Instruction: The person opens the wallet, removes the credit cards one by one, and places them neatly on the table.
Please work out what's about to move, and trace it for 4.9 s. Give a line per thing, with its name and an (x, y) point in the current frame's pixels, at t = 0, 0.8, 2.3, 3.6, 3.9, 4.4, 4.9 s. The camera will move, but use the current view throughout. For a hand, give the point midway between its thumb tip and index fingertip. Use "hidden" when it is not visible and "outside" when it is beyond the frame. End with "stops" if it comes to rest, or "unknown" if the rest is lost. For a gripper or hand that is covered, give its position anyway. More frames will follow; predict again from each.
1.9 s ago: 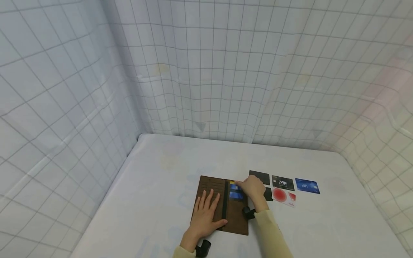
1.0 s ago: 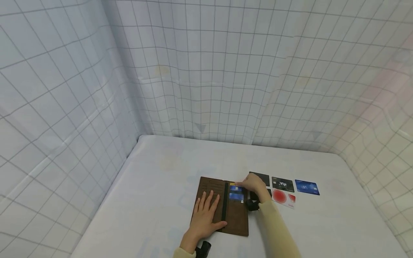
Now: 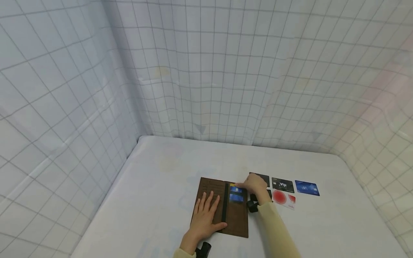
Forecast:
yellow VIP card: (234, 184) (234, 184) (237, 181) (239, 180) stops
right hand: (234, 187) (236, 184) (235, 178) (236, 177) (238, 177) (241, 177) (243, 178)

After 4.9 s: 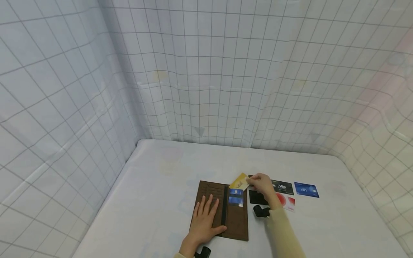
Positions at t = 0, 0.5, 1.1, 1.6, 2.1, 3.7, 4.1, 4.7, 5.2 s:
yellow VIP card: (240, 183) (242, 183) (244, 181) (249, 180) (251, 178) (271, 182) (280, 183) (293, 189) (302, 195)
right hand: (242, 180) (243, 181) (246, 180) (252, 178) (255, 178) (276, 183) (285, 185) (299, 191) (308, 197)

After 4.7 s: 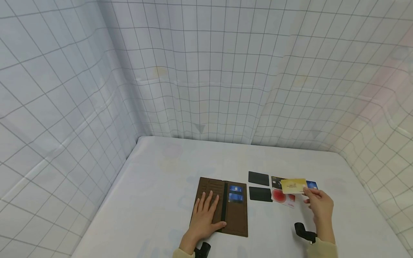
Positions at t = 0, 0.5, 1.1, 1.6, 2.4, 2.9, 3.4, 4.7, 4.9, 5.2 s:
yellow VIP card: (294, 186) (302, 192) (309, 199) stops
right hand: (299, 188) (308, 194) (315, 201) (316, 207) (315, 208) (316, 208) (316, 209) (315, 208) (315, 208) (313, 205)

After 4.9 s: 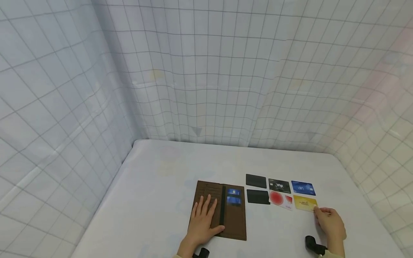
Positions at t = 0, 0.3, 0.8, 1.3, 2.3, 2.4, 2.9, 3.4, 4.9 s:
right hand: (312, 209) (310, 206) (252, 189) (234, 191) (230, 194) (231, 194) (232, 194) (232, 193) (232, 186)

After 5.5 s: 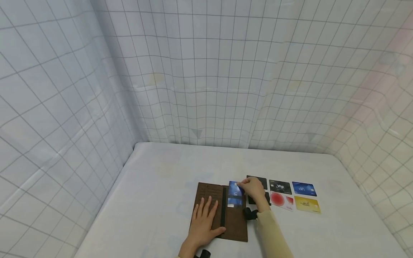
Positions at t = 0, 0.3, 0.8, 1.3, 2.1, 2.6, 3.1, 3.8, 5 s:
right hand: (233, 185) (233, 186) (232, 185) (234, 183) (239, 179) (241, 180) (241, 181) (242, 184) (244, 188)

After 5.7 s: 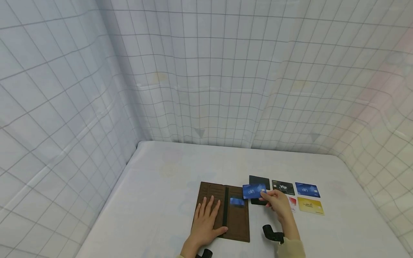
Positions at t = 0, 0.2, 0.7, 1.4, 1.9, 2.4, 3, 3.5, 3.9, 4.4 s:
blue VIP card: (254, 191) (258, 194) (262, 204) (263, 210) (263, 212) stops
right hand: (256, 194) (260, 198) (266, 208) (267, 215) (267, 218) stops

